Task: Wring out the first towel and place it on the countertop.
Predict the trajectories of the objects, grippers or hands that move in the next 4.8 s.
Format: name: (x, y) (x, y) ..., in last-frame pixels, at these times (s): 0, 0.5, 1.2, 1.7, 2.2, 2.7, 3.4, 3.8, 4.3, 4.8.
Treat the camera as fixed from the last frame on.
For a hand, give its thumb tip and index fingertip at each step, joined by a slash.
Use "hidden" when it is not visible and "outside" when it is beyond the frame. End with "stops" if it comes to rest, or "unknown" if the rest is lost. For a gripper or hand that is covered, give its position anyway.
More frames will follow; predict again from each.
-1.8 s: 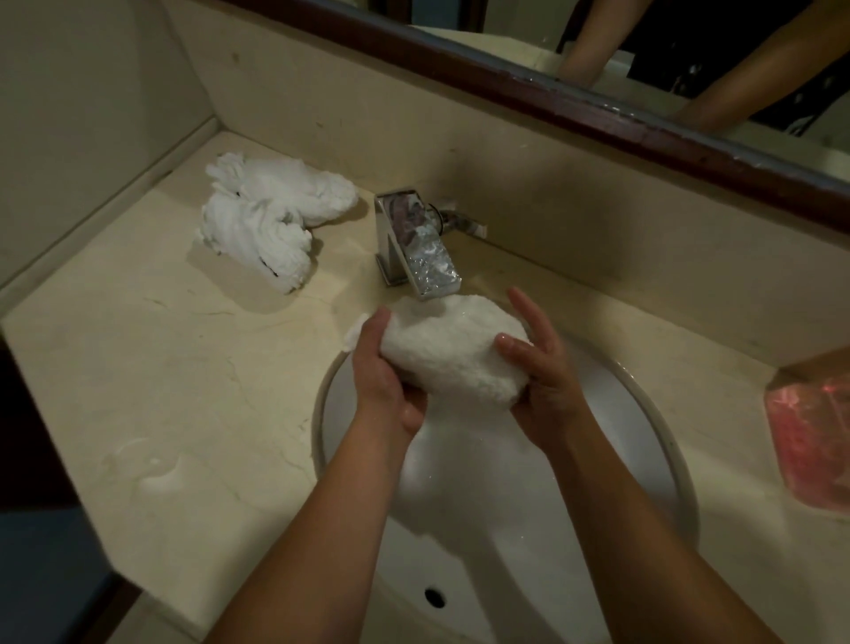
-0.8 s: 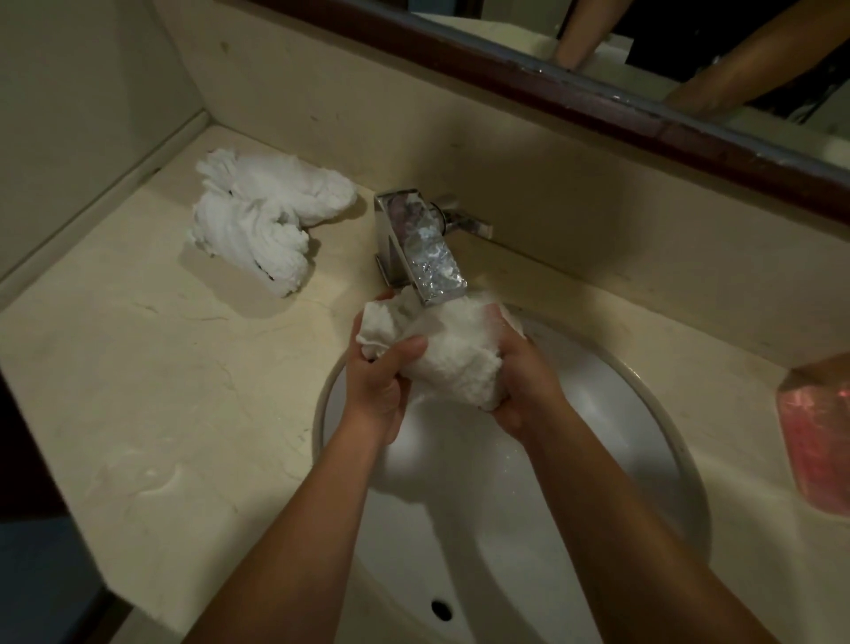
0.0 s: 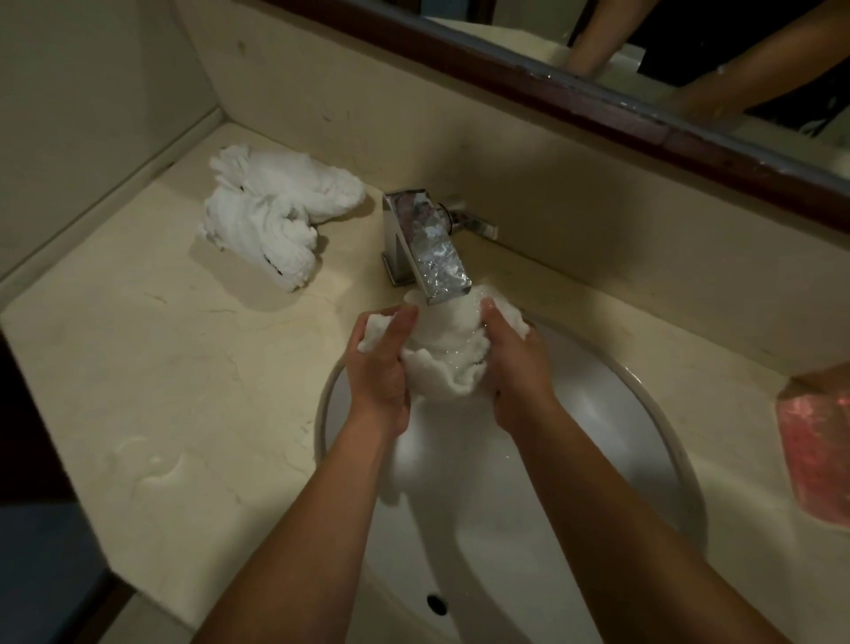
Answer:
white towel: (445, 345) (447, 343) (424, 341) (457, 352) (463, 358) (432, 348) (438, 355) (425, 353) (428, 349) (442, 357)
left hand: (418, 306)/(406, 314) (411, 285)/(411, 298) (386, 278)/(386, 291) (414, 313)/(414, 316) (409, 317)/(412, 310) (372, 290)/(380, 300) (385, 285)/(386, 312) (380, 276)/(376, 313) (379, 285)/(382, 307) (399, 299)/(400, 321)
right hand: (479, 302)/(475, 312) (478, 305)/(481, 307) (463, 296)/(452, 302) (516, 306)/(468, 314) (511, 321)/(501, 329) (495, 291)/(467, 302) (487, 323)/(475, 322) (473, 295)/(445, 311) (478, 311)/(457, 327) (491, 303)/(471, 333)

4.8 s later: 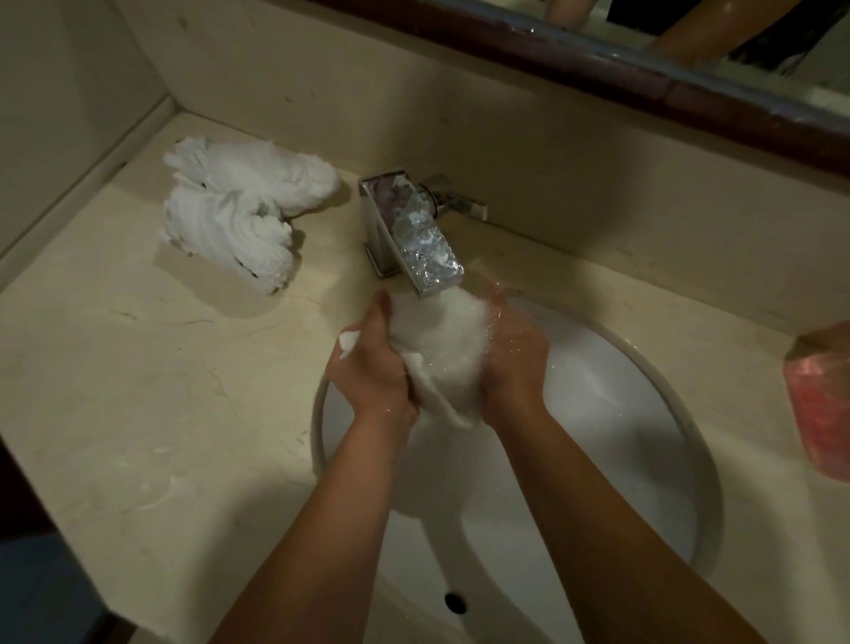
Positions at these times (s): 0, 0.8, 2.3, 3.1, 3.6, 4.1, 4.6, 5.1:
white towel: (438, 351) (425, 341) (441, 336) (430, 340) (434, 370) (604, 428) (666, 421) outside
left hand: (388, 294)/(391, 316) (395, 298)/(404, 310) (412, 312)/(427, 318) (391, 288)/(398, 302) (397, 311)/(390, 335) (589, 272)/(631, 347) (660, 298)/(626, 306) outside/(731, 144)
right hand: (486, 289)/(467, 324) (455, 319)/(450, 281) (457, 315)/(458, 332) (483, 235)/(501, 214) (521, 225)/(472, 228) (670, 367)/(505, 410) (654, 535)/(649, 451) outside/(696, 374)

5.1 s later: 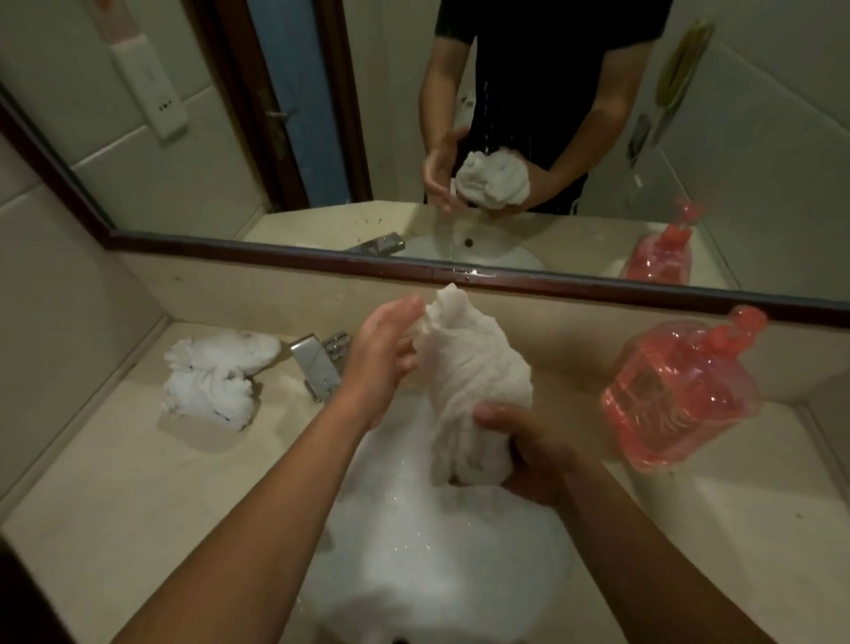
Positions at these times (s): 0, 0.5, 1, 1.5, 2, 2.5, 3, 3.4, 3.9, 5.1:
white towel: (473, 385) (452, 412) (461, 385) (466, 376) (467, 396) (464, 394) (459, 408) (443, 378) (453, 372) (468, 419)
left hand: (421, 291)/(431, 304) (441, 332)/(457, 365) (462, 329)/(445, 340) (460, 280)/(459, 322) (415, 310)/(463, 310) (476, 329)/(466, 339) (463, 354)/(452, 362) (450, 312)/(434, 337) (393, 289)/(416, 308) (478, 363)/(468, 362)
right hand: (459, 421)/(434, 408) (451, 455)/(440, 439) (430, 421)/(441, 393) (442, 432)/(471, 361) unknown

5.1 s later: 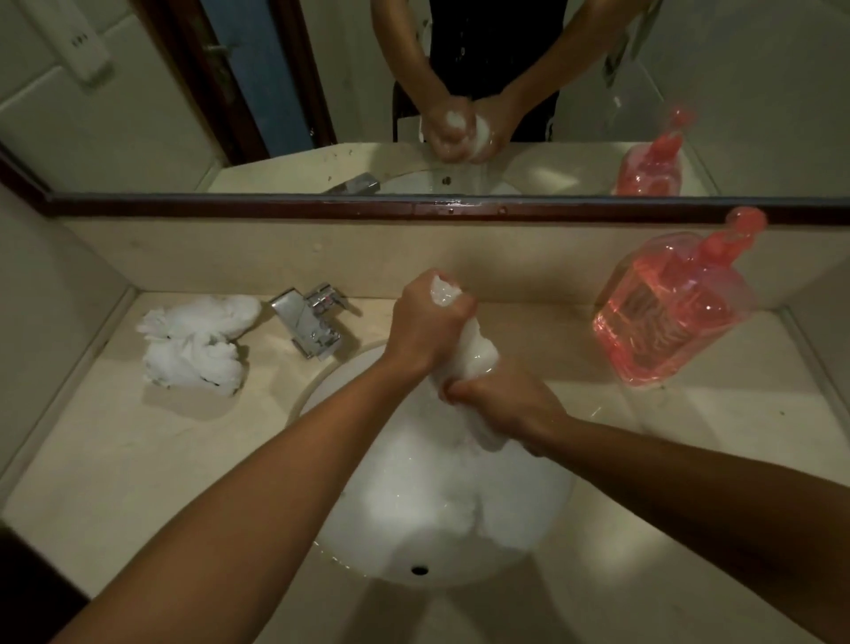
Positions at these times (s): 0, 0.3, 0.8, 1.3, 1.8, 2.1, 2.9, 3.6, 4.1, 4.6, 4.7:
white towel: (467, 356) (466, 338) (429, 308) (408, 323) (432, 350) (440, 351) (432, 312) (435, 327) (461, 317) (466, 379) (464, 374)
left hand: (474, 298)/(462, 298) (471, 274)/(457, 268) (415, 188)/(436, 246) (362, 230)/(387, 222) (417, 269)/(409, 269) (428, 287)/(431, 292) (427, 251)/(409, 256) (351, 207)/(434, 175) (426, 235)/(420, 246) (470, 314)/(457, 318) (467, 313)/(454, 317)
right hand: (443, 392)/(455, 375) (439, 378)/(451, 346) (413, 381)/(432, 273) (429, 328)/(362, 352) (415, 410)/(416, 399) (406, 395)/(428, 394) (423, 367)/(447, 271) (462, 331)/(380, 344) (524, 290)/(432, 296) (448, 431)/(455, 405) (443, 419)/(453, 401)

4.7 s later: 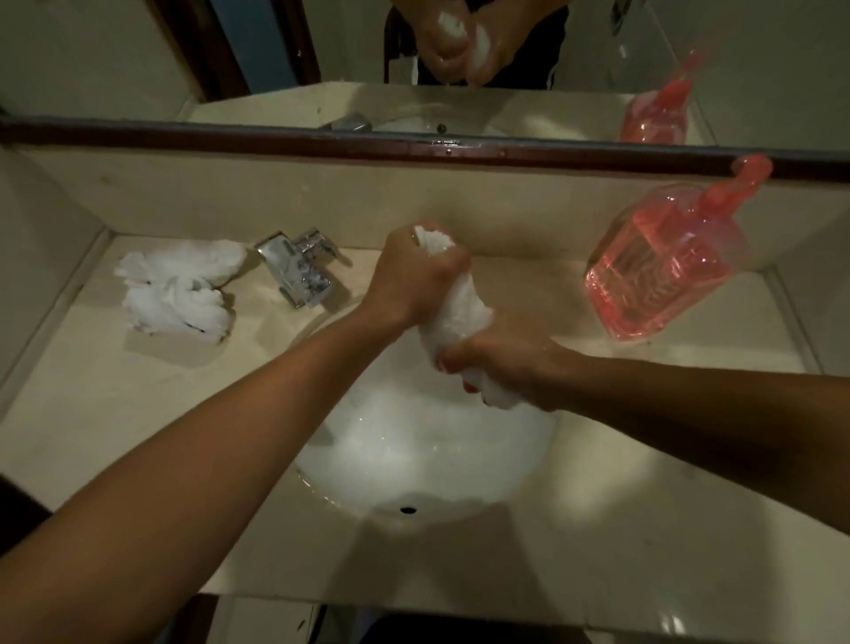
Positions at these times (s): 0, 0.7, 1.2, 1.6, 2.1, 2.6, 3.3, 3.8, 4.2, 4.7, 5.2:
white towel: (458, 319) (430, 267) (405, 265) (419, 261) (441, 283) (461, 284) (429, 234) (420, 244) (406, 245) (433, 289) (452, 315)
left hand: (463, 257)/(450, 260) (428, 198)/(413, 203) (336, 133)/(407, 114) (399, 156)/(384, 157) (430, 211)/(434, 215) (446, 219)/(452, 228) (388, 106)/(395, 194) (365, 142)/(399, 141) (371, 126)/(384, 157) (443, 228)/(418, 227) (451, 267)/(448, 269)
right hand: (436, 362)/(446, 346) (406, 358)/(431, 226) (425, 282)/(366, 317) (436, 311)/(398, 313) (412, 324)/(428, 317) (427, 316)/(459, 293) (460, 299)/(454, 191) (441, 262)/(381, 271) (428, 251)/(381, 253) (401, 334)/(416, 320) (423, 352)/(438, 351)

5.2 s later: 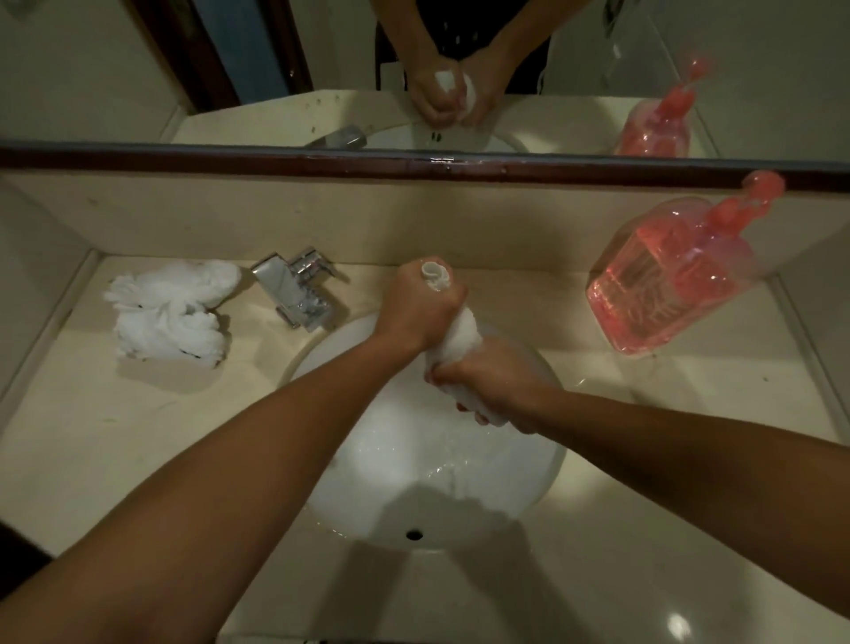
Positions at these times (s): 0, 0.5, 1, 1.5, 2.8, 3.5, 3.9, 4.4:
white towel: (457, 340) (498, 311) (500, 321) (424, 258) (420, 298) (375, 295) (158, 316) (142, 383)
left hand: (455, 289)/(452, 293) (501, 237)/(477, 244) (485, 209)/(447, 256) (354, 155)/(390, 176) (425, 219)/(411, 226) (348, 208)/(351, 229) (112, 253)/(136, 279) (91, 334)/(110, 361)
right hand: (428, 380)/(444, 376) (490, 359)/(496, 296) (512, 383)/(538, 235) (416, 310)/(398, 267) (391, 329)/(412, 329) (348, 296)/(363, 284) (165, 296)/(174, 303) (146, 349)/(153, 371)

